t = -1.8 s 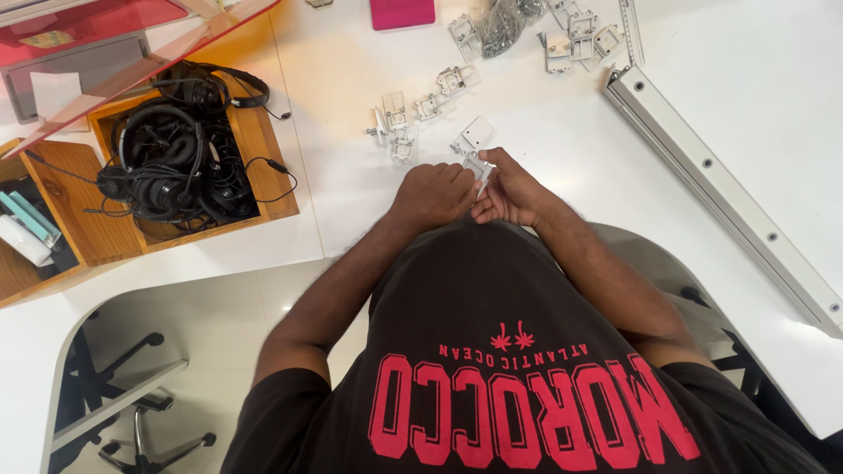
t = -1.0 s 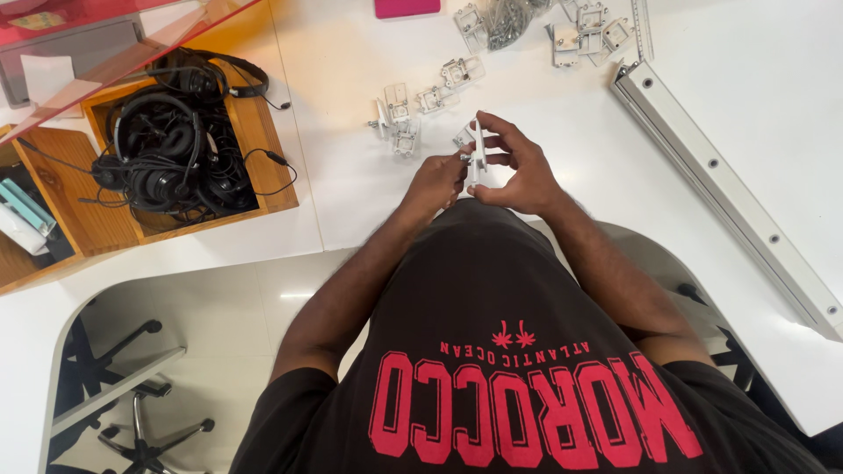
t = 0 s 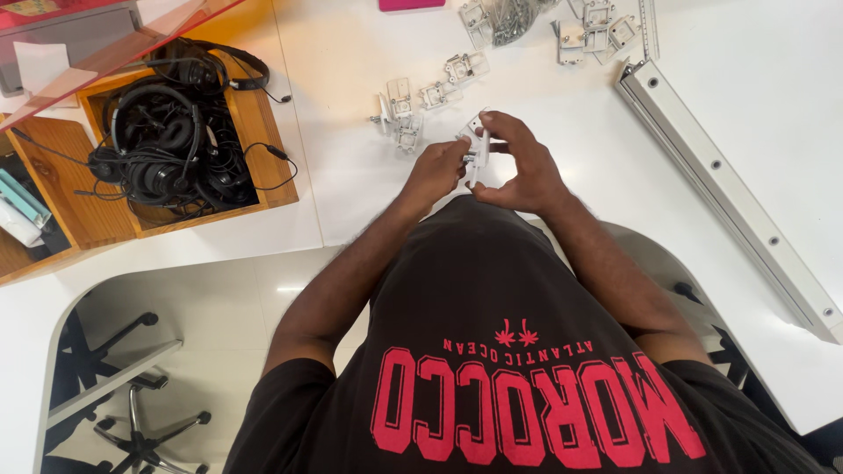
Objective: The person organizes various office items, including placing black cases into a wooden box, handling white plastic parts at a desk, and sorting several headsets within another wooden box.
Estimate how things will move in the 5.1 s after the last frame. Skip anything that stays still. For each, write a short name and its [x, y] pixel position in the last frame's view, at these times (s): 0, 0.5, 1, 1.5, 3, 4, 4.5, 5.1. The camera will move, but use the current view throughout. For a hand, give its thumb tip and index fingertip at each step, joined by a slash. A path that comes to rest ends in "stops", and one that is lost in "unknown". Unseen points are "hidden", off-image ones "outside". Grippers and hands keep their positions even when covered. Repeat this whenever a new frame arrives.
white plastic clamp bracket: [478, 157] [492, 148] [486, 146] [494, 141] [486, 166] outside stops
small metal screw: [466, 158] [477, 157] [475, 150] [476, 144] [455, 143] [455, 143] hidden hidden
bunch of white plastic brackets: [399, 116] [399, 116] [399, 116] [399, 116] [399, 116] [399, 116] [466, 55] [485, 15]
white square plastic bracket: [474, 128] [474, 128] [474, 128] [474, 128] [474, 128] [483, 108] [502, 69] [502, 69]
left hand: [469, 138]/[470, 165] [483, 163]/[477, 152] [471, 146]/[463, 159] [467, 151]/[472, 138] [439, 180]/[432, 171] [413, 143]/[370, 115] [475, 87]/[439, 34] [428, 114]/[426, 115]
right hand: [475, 184]/[488, 114] [500, 146]/[484, 129] [482, 176]/[489, 113] [482, 174]/[504, 103] [501, 154]/[488, 156] [506, 122]/[501, 123] [499, 141]/[497, 140] [489, 121]/[490, 110]

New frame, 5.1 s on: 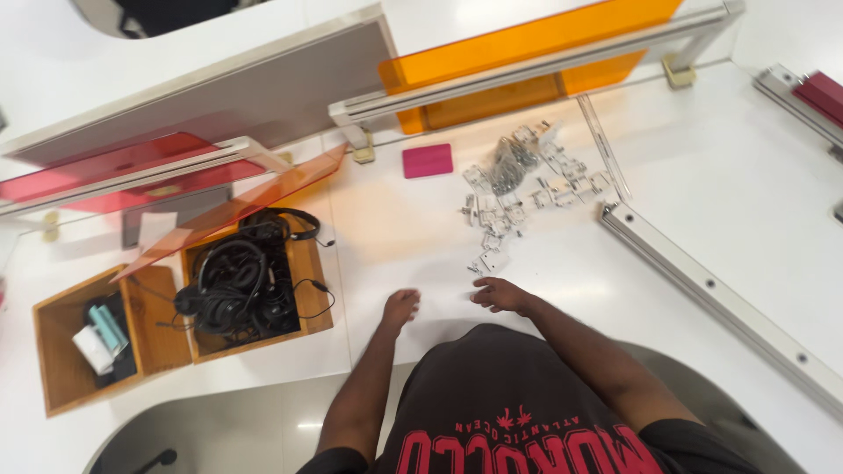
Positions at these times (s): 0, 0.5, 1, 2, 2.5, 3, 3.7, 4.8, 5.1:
white square plastic bracket: [489, 259] [494, 224] [482, 237] [482, 237] hidden hidden hidden hidden hidden
loose orange acrylic panel: [237, 211] [237, 211] [237, 211] [237, 211] [213, 207] [179, 195] [90, 184] stops
black headset with thin band: [282, 224] [282, 224] [282, 224] [282, 224] [282, 224] [282, 224] [230, 216] [333, 237] [379, 271]
left hand: [422, 290]/[421, 289] [397, 349]/[392, 350] [372, 379]/[370, 378] [229, 432]/[234, 427] [118, 370]/[115, 360] [94, 305]/[86, 293] [133, 358]/[112, 327] [145, 355]/[111, 324] [151, 356]/[120, 315]
right hand: [474, 296]/[476, 284] [464, 254]/[468, 240] [456, 261]/[455, 259] [141, 272]/[136, 260] [154, 232]/[150, 218] [147, 200]/[152, 192] [138, 233]/[135, 210] [294, 247]/[309, 238] [342, 287]/[365, 280]

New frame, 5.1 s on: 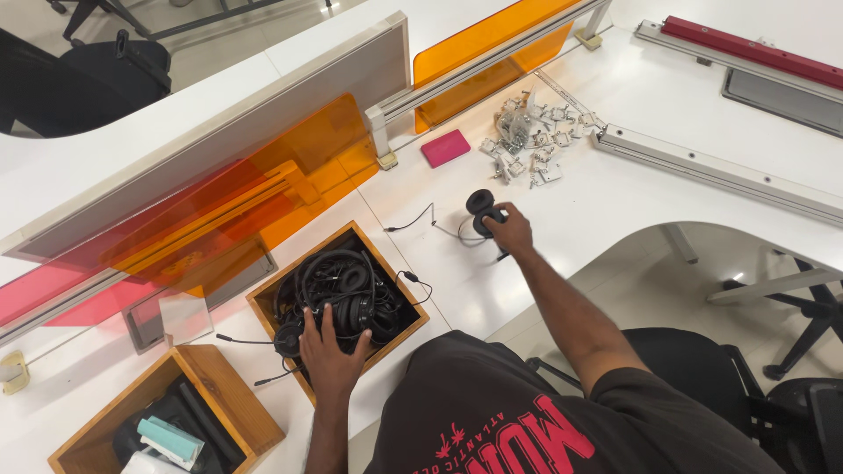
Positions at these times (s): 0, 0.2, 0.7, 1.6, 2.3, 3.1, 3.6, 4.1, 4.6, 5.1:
black headset with thin band: [482, 216] [467, 225] [458, 230] [422, 223] stops
black headset with microphone: [337, 292] [337, 292] [343, 297] [457, 220] stops
black padded headset: hidden hidden [378, 312] [378, 312] [337, 287] [380, 247] [437, 221] [441, 234] stops
black headset with round earcups: [290, 338] [290, 338] [290, 338] [290, 338] [290, 338] [290, 338] [290, 338] [283, 321] [300, 328] [308, 325]
left hand: [368, 334]/[326, 306] [374, 325]/[341, 293] [361, 334]/[337, 303] [373, 308]/[357, 290] [313, 302]/[303, 301] [355, 284]/[335, 265] [341, 312]/[315, 293] [311, 319]/[272, 304] [314, 320]/[285, 323] [325, 335]/[301, 335]
right hand: [482, 219]/[493, 210] [467, 222]/[480, 216] [440, 254]/[448, 232] [470, 210]/[458, 212] [420, 268]/[425, 249] [392, 262]/[374, 256] [450, 221]/[455, 220] [447, 249]/[461, 233] [416, 271]/[423, 250] [396, 287]/[399, 266]

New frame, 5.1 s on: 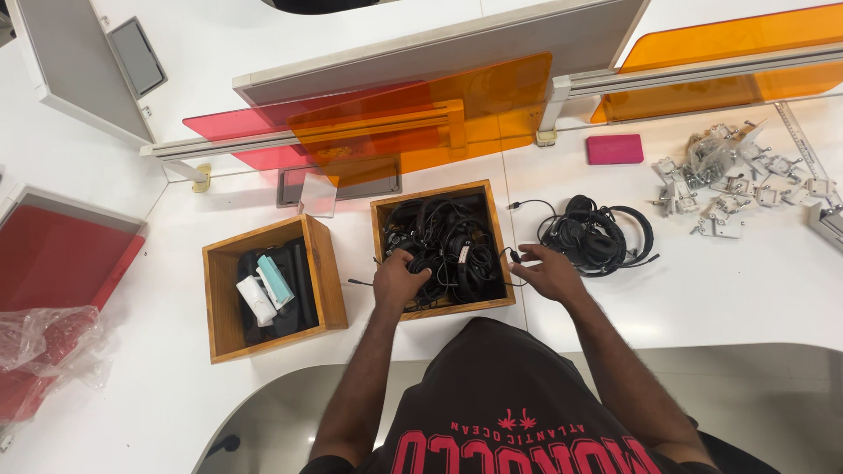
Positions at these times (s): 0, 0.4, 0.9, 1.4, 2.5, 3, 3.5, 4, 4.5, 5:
black headset with round earcups: [421, 257] [444, 252] [486, 260] [578, 225] [588, 223] stops
black headset with long cable: hidden hidden [401, 256] [401, 256] [416, 256] [460, 242] [455, 245] [520, 184] [771, 167] [589, 240]
black headset with small earpads: hidden hidden hidden hidden hidden hidden hidden [443, 242] [443, 242] [459, 230]
left hand: [428, 272]/[410, 261] [447, 266]/[431, 247] [478, 275]/[480, 239] [487, 243]/[476, 219] [418, 254]/[406, 243] [467, 251]/[461, 221] [433, 247]/[432, 225] [456, 274]/[425, 230] [451, 282]/[424, 245] [464, 234]/[455, 213]
right hand: [511, 266]/[523, 248] [470, 295]/[481, 237] [471, 306]/[491, 218] [577, 231]/[588, 199] [551, 241]/[569, 220] [451, 270]/[466, 188] [483, 245]/[499, 240] [559, 183]/[572, 190] outside/[832, 188] [589, 243]/[605, 246]

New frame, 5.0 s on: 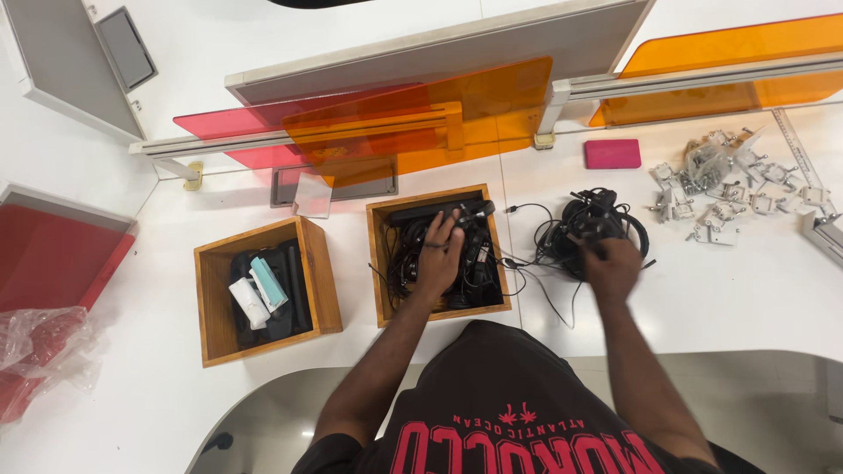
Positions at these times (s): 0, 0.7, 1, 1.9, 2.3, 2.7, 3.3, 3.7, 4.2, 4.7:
black headset with small earpads: [458, 226] [566, 215] [596, 216] [547, 239] stops
black headset with white label: [479, 261] [479, 261] [475, 258] [464, 250] [456, 238] [530, 206] [615, 213] [605, 217] [624, 234] [624, 234]
black headset with coiled cable: hidden hidden hidden hidden hidden [441, 258] [452, 258] [452, 258] [460, 227] [549, 190]
left hand: [462, 231]/[454, 210] [576, 260]/[575, 237] [497, 247]/[492, 227] [450, 265]/[446, 244] [459, 242]/[444, 238] [539, 241]/[528, 216] [440, 260]/[422, 237] [443, 253]/[432, 260] [470, 221]/[458, 212] [523, 239]/[521, 202]
right hand: [586, 243]/[602, 247] [555, 230]/[580, 215] [603, 206]/[640, 204] [515, 284]/[535, 248] [505, 279]/[518, 250] [511, 231]/[526, 204] [628, 201]/[611, 215] [604, 216]/[644, 206] [484, 246]/[506, 195] [524, 207]/[544, 177]

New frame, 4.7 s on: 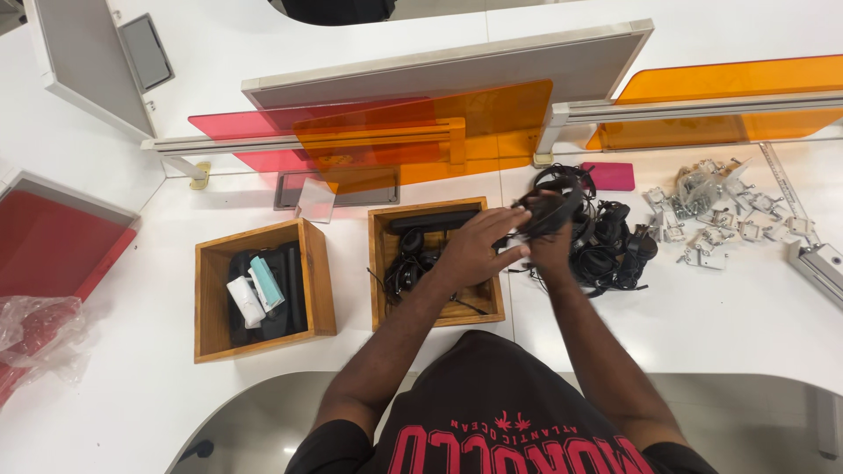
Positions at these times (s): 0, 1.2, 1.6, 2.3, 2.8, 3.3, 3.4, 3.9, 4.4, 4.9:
black headset with coiled cable: [551, 204] [560, 188] stops
black headset with large earcups: [411, 276] [429, 279] [426, 275] [495, 200] [603, 213] [586, 225] [586, 223] [569, 227] stops
black headset with slim headband: [411, 244] [411, 244] [411, 244] [411, 244] [438, 277] [443, 278] [444, 277] [448, 225] [539, 235] [641, 209]
left hand: [524, 251]/[523, 215] [425, 285]/[404, 269] [416, 270]/[404, 263] [481, 223]/[476, 189] [446, 268]/[424, 242] [425, 285]/[410, 271] [424, 277]/[413, 277] [438, 231]/[428, 220] [510, 234]/[510, 215] [473, 242]/[469, 228]
right hand: [525, 222]/[546, 193] [548, 234]/[574, 209] [499, 254]/[513, 227] [490, 222]/[495, 187] [607, 206]/[612, 202] [592, 226]/[634, 214] [593, 233]/[634, 218] [525, 251]/[546, 219] [512, 238]/[507, 225] [666, 190]/[627, 180]

